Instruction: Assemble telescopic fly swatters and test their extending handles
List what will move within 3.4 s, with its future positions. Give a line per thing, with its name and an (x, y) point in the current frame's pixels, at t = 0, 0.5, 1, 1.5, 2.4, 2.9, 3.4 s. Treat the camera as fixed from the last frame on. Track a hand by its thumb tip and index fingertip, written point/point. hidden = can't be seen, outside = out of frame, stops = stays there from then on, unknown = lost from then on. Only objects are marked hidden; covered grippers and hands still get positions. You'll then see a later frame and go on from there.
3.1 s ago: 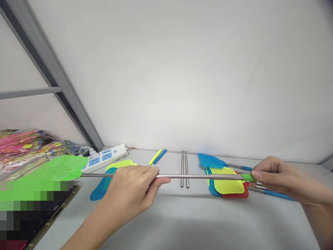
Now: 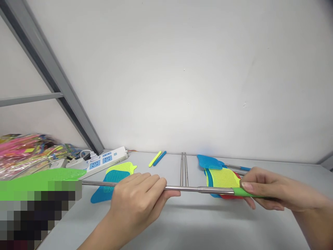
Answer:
green telescopic fly swatter: (135, 186) (134, 182) (129, 181) (130, 181) (131, 182) (132, 185) (139, 187)
left hand: (174, 189)/(156, 197) (170, 187)/(155, 195) (169, 185)/(153, 192) (173, 188)/(156, 195) (172, 189)/(156, 195) (173, 191)/(158, 197) (179, 193)/(162, 200)
right hand: (242, 186)/(254, 210) (238, 204)/(234, 190) (228, 191)/(238, 204) (232, 207)/(232, 197) (228, 208)/(228, 198) (225, 201)/(237, 206) (232, 215)/(227, 198)

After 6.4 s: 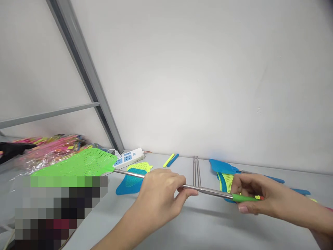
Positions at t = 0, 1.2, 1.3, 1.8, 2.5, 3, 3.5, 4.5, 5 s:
green telescopic fly swatter: (151, 178) (140, 179) (141, 179) (143, 178) (148, 180) (161, 180) (167, 178) (167, 180) (169, 182)
left hand: (194, 190)/(178, 196) (193, 185)/(179, 192) (194, 187)/(180, 194) (194, 188)/(178, 194) (195, 190)/(178, 197) (191, 190)/(179, 192) (184, 182)/(170, 190) (194, 187)/(179, 193) (195, 189)/(182, 195)
right hand: (237, 204)/(238, 200) (225, 189)/(226, 190) (226, 189)/(228, 198) (225, 199)/(231, 197) (218, 191)/(227, 206) (227, 193)/(233, 206) (232, 193)/(237, 204) unknown

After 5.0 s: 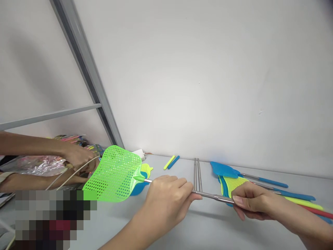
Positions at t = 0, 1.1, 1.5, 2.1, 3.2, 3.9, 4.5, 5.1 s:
left hand: (198, 194)/(184, 200) (194, 190)/(176, 195) (196, 193)/(178, 199) (202, 195)/(187, 199) (202, 195)/(190, 204) (201, 195)/(187, 198) (198, 197)/(190, 200) (199, 202)/(193, 201)
right hand: (231, 195)/(246, 220) (244, 200)/(245, 206) unknown

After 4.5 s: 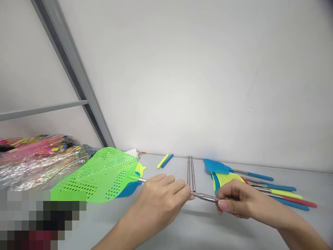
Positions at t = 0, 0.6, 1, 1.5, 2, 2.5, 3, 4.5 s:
green telescopic fly swatter: (159, 185) (161, 186) (166, 175) (167, 177) (165, 179) (167, 179) (164, 176) (170, 183)
left hand: (190, 195)/(182, 199) (191, 200)/(185, 199) (180, 180)/(173, 181) (182, 182)/(169, 187) (183, 184)/(171, 188) (185, 185)/(172, 187) (179, 179)/(168, 183) (172, 185)/(169, 184)
right hand: (219, 204)/(223, 216) (219, 204)/(226, 221) (227, 192)/(237, 204) (228, 186)/(235, 207) (226, 186)/(234, 207) (223, 193)/(228, 206) (224, 183)/(229, 195) unknown

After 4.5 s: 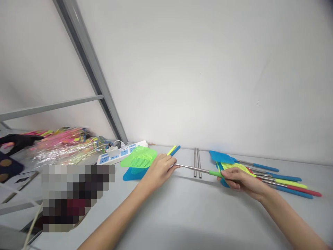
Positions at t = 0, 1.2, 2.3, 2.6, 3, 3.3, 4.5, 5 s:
green telescopic fly swatter: (180, 165) (183, 169) (181, 185) (182, 185) (182, 188) (184, 186) stops
left hand: (181, 167)/(178, 167) (180, 176)/(185, 175) (155, 173)/(163, 169) (157, 174)/(166, 169) (157, 175)/(165, 168) (160, 173)/(167, 168) (166, 172)/(169, 168) (166, 172)/(170, 169)

